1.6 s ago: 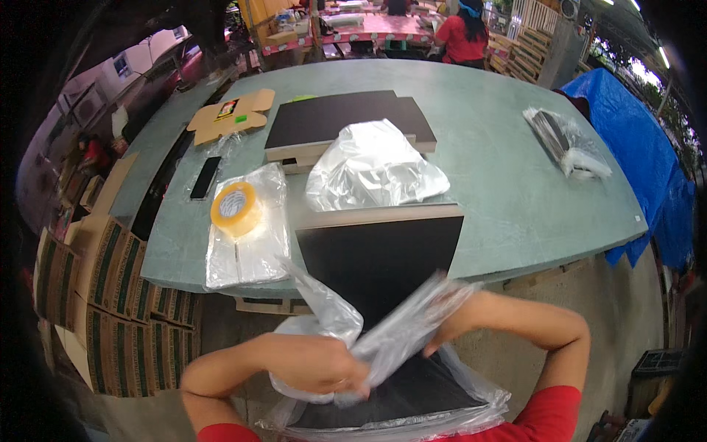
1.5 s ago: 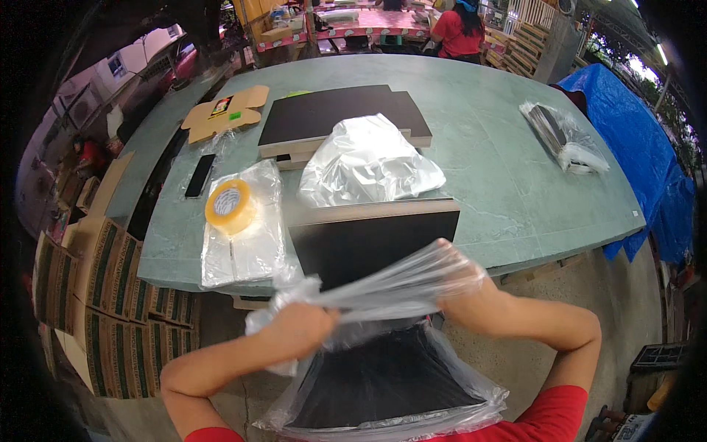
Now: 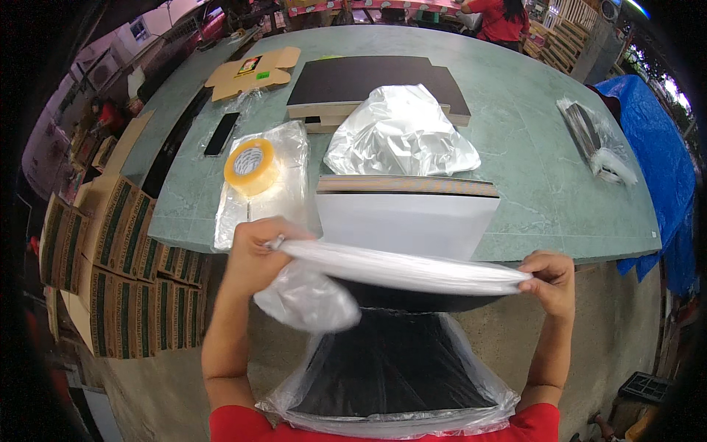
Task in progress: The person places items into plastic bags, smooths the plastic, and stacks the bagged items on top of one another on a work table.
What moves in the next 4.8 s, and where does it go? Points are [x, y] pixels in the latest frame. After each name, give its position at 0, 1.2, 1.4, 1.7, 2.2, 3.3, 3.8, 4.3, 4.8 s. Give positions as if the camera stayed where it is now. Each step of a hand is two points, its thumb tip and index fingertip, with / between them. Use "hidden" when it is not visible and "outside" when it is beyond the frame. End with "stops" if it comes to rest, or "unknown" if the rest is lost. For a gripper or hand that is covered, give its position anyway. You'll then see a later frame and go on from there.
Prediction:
bunch of clear plastic bags: [309, 301] [349, 307] [404, 270] [389, 300] [386, 298] [280, 296] [340, 313] [335, 310] [322, 307]
clear plastic bag: [398, 269] [398, 376] stops
black and white board: [398, 293] [398, 373] stops
clear plastic bag: hidden hidden hidden hidden [426, 278] [393, 300] [419, 327] [388, 311] [437, 309]
left hand: [293, 262]/[300, 241] [403, 270]/[398, 258] [406, 266]/[397, 205] [389, 271]/[387, 229] [417, 297]/[423, 271] [235, 256]/[240, 251] [423, 343]/[422, 325] [347, 248]/[357, 259] [368, 351]/[363, 337]
right hand: [522, 286]/[519, 274] [391, 324]/[395, 320] [418, 282]/[405, 267] [423, 302]/[420, 283] [436, 276]/[435, 285] [461, 298]/[457, 309] [464, 318]/[449, 302] [434, 340]/[423, 337] [476, 291]/[477, 279]

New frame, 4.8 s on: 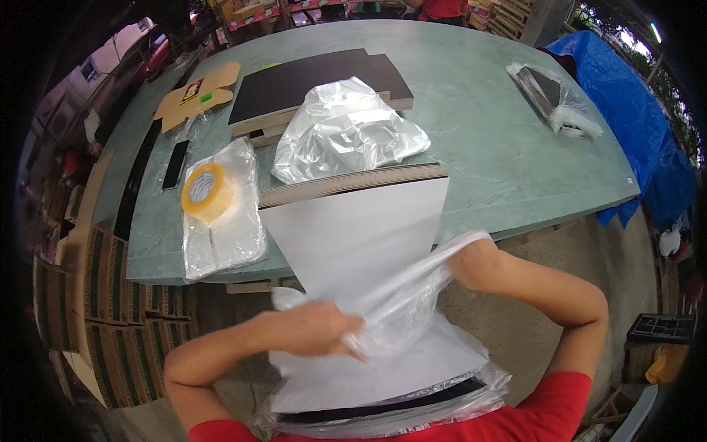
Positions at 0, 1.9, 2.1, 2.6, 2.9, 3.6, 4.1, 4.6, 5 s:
bunch of clear plastic bags: [293, 315] [285, 341] [288, 327] [339, 302] [354, 302] [333, 294] [300, 293] [308, 304] [274, 295]
clear plastic bag: [409, 298] [373, 361] stops
clear plastic bag: hidden hidden hidden hidden hidden [368, 275] [372, 264] [372, 253] [358, 261]
left hand: [345, 351]/[338, 338] [300, 302]/[292, 296] [360, 386]/[363, 374] [331, 237]/[339, 248] [360, 282]/[372, 275] [320, 266]/[337, 255] [279, 273]/[284, 268] [390, 295]/[381, 288] [266, 258]/[263, 255]
right hand: [448, 274]/[447, 262] [440, 274]/[441, 274] [427, 389]/[391, 386] [373, 306]/[371, 305] [378, 314]/[364, 299] [382, 299]/[371, 289] [400, 290]/[402, 294] [392, 280]/[393, 286] [425, 267]/[426, 282]

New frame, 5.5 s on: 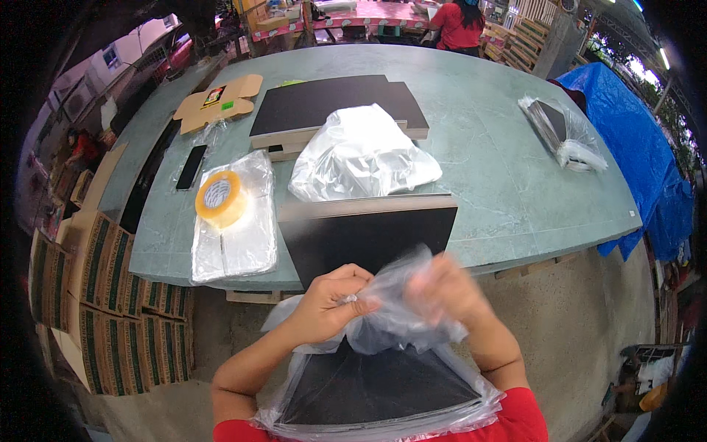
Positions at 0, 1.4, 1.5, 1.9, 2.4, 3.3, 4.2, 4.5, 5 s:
bunch of clear plastic bags: [298, 323] [270, 330] [263, 315] [274, 314] [299, 315] [342, 315] [356, 293] [349, 294] [258, 303]
clear plastic bag: [398, 309] [339, 263] [328, 255] [367, 280] [374, 328] [383, 368] stops
black and white board: [370, 249] [370, 249] [360, 265] [368, 296] [375, 332] [383, 366] stops
clear plastic bag: hidden hidden hidden hidden hidden hidden [404, 313] [408, 287] [369, 301]
left hand: [378, 304]/[369, 304] [257, 268]/[256, 265] [238, 234]/[234, 217] [266, 279]/[279, 254] [314, 326]/[317, 325] [398, 299]/[397, 271] [396, 310]/[394, 283] [351, 302]/[360, 291] [324, 295]/[320, 288]
right hand: [399, 317]/[391, 305] [447, 243]/[446, 227] [436, 249]/[427, 222] [480, 271]/[468, 247] [421, 314]/[420, 313] [369, 320]/[362, 313] [394, 298]/[391, 298] [441, 272]/[435, 275] [396, 294]/[402, 299]

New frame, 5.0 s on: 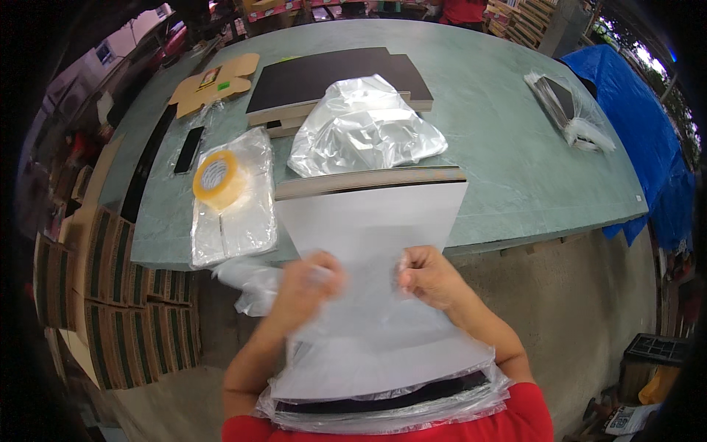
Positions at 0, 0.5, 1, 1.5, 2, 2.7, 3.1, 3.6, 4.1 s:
bunch of clear plastic bags: [254, 287] [249, 281] [289, 319] [278, 285] [239, 296] [258, 293] [265, 344] [287, 337] [290, 337]
clear plastic bag: [370, 282] [358, 286] [348, 296] [393, 280] [376, 281] [356, 249] [373, 321] [378, 361] [380, 361]
black and white board: [370, 238] [370, 238] [370, 238] [370, 238] [370, 238] [362, 270] [376, 327] [379, 359] [381, 359]
left hand: [323, 276]/[318, 269] [336, 285]/[327, 276] [340, 252]/[342, 259] [329, 319]/[329, 315] [309, 313]/[303, 307] [258, 252]/[262, 228] [282, 316]/[291, 302] [315, 306]/[310, 302] [312, 305]/[305, 297]
right hand: [398, 274]/[405, 279] [413, 284]/[414, 284] [405, 279]/[391, 288] [450, 314]/[451, 300] [465, 284]/[457, 276] [487, 244]/[487, 225] [449, 290]/[448, 285] [425, 306]/[426, 305] [436, 280]/[439, 282]

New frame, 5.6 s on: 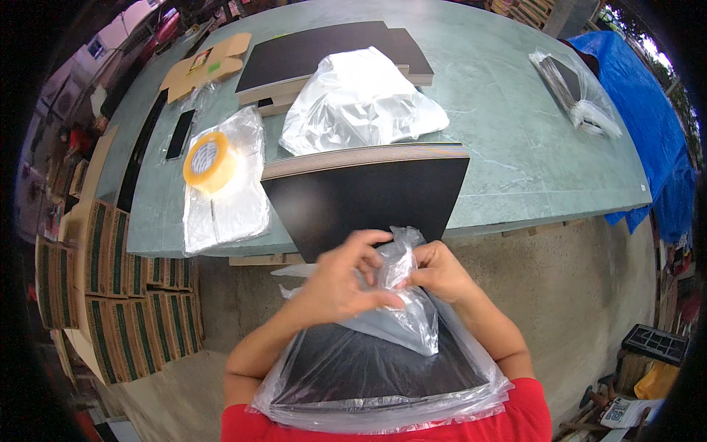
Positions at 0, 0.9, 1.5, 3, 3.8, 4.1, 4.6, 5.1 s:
bunch of clear plastic bags: [387, 304] [325, 306] [326, 300] [264, 276] [295, 289] [286, 304] [291, 315] [285, 291]
clear plastic bag: hidden [389, 276] [373, 249] [373, 276] [371, 237] [362, 248] [379, 277] [378, 325]
black and white board: [367, 210] [367, 210] [367, 210] [367, 210] [372, 251] [368, 269] [379, 282] [378, 323]
left hand: [388, 284]/[379, 239] [351, 268]/[343, 264] [376, 274]/[367, 271] [297, 300]/[295, 293] [246, 252]/[261, 216] [251, 269]/[253, 251] [306, 286]/[309, 286] [268, 268]/[265, 270]
right hand: [395, 276]/[393, 280] [404, 272]/[399, 272] [397, 254]/[390, 256] [447, 283]/[438, 273] [492, 223]/[475, 194] [496, 223]/[490, 199] [426, 275]/[424, 274] [438, 264]/[437, 263]

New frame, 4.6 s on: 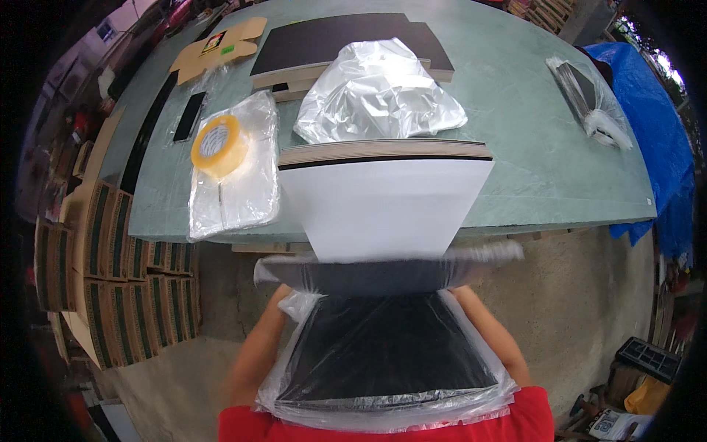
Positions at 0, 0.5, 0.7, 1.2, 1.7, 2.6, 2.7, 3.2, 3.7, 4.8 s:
bunch of clear plastic bags: [296, 304] [291, 279] [242, 294] [316, 272] [377, 253] [308, 258] [276, 267] [293, 270] [283, 281] [301, 263]
clear plastic bag: [387, 271] [385, 319] [375, 326] [403, 358] stops
black and white board: [387, 276] [385, 317] [375, 324] [403, 356] stops
clear plastic bag: hidden hidden hidden hidden hidden [420, 241] [414, 244] [373, 231] [414, 266] [441, 269]
left hand: [313, 276]/[316, 276] [276, 255]/[272, 257] [206, 259]/[205, 268] [406, 259]/[404, 243] [350, 213]/[342, 177] [282, 240]/[277, 234] [240, 233]/[235, 223] [293, 213]/[288, 214] [395, 268]/[412, 251] [345, 331]/[348, 321]
right hand: [433, 272]/[430, 271] [448, 262]/[447, 261] [482, 348]/[444, 346] [388, 288]/[387, 275] [417, 288]/[411, 260] [490, 223]/[483, 228] [478, 238]/[472, 242] [453, 244]/[449, 257] [444, 251]/[440, 226] [475, 237]/[470, 226]

